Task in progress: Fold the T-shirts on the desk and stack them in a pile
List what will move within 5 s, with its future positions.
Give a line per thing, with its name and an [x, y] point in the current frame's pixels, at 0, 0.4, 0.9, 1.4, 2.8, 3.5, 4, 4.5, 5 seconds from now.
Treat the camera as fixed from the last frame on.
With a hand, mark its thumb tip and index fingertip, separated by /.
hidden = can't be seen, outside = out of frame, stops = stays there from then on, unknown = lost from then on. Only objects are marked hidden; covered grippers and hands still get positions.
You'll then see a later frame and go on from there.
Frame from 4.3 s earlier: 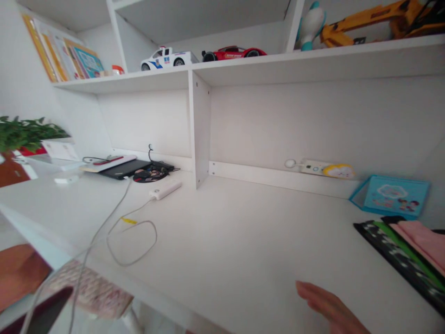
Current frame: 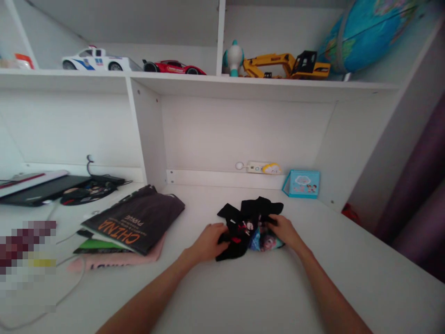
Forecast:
black T-shirt with colorful print: [250, 228] [251, 247] [242, 199] [229, 246] [252, 243] [251, 256] stops
left hand: [228, 243]/[230, 239] [206, 274]/[211, 263] [183, 208]/[193, 195] [209, 233]/[214, 225] [201, 241]/[211, 236] [220, 262]/[220, 235] [219, 255]/[220, 240] [222, 254]/[222, 230] [230, 269]/[230, 240]
right hand: [267, 220]/[267, 219] [308, 211]/[306, 202] [292, 205]/[289, 192] [276, 223]/[277, 219] [252, 231]/[254, 217] [311, 309]/[291, 259] [284, 263]/[280, 243] [279, 251]/[278, 230] [252, 213]/[255, 205]

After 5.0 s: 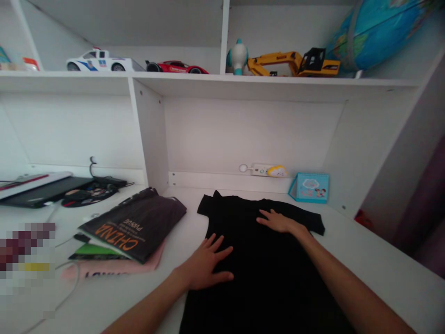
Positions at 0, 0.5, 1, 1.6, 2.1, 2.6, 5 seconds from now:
black T-shirt with colorful print: [261, 263] [256, 237] [251, 235] [249, 250] [249, 250] [249, 250] [263, 251]
left hand: [235, 282]/[235, 249] [233, 276]/[230, 243] [227, 270]/[226, 240] [230, 279]/[228, 245] [233, 296]/[225, 245] [231, 320]/[224, 253] [234, 185]/[233, 187]
right hand: [257, 219]/[261, 210] [216, 199]/[221, 189] [191, 199]/[194, 193] [250, 197]/[257, 194] [267, 218]/[271, 206] [319, 305]/[309, 269] unknown

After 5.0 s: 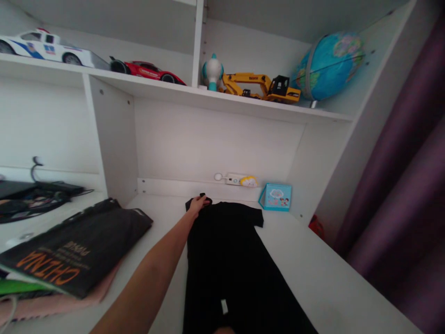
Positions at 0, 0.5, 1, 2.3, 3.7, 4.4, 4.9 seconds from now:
black T-shirt with colorful print: [229, 264] [226, 261] [226, 261] [226, 261] [223, 259] [210, 267] [210, 275]
left hand: [207, 196]/[207, 197] [195, 220]/[196, 212] [196, 226]/[198, 217] [198, 232]/[196, 219] [186, 219]/[189, 209] stops

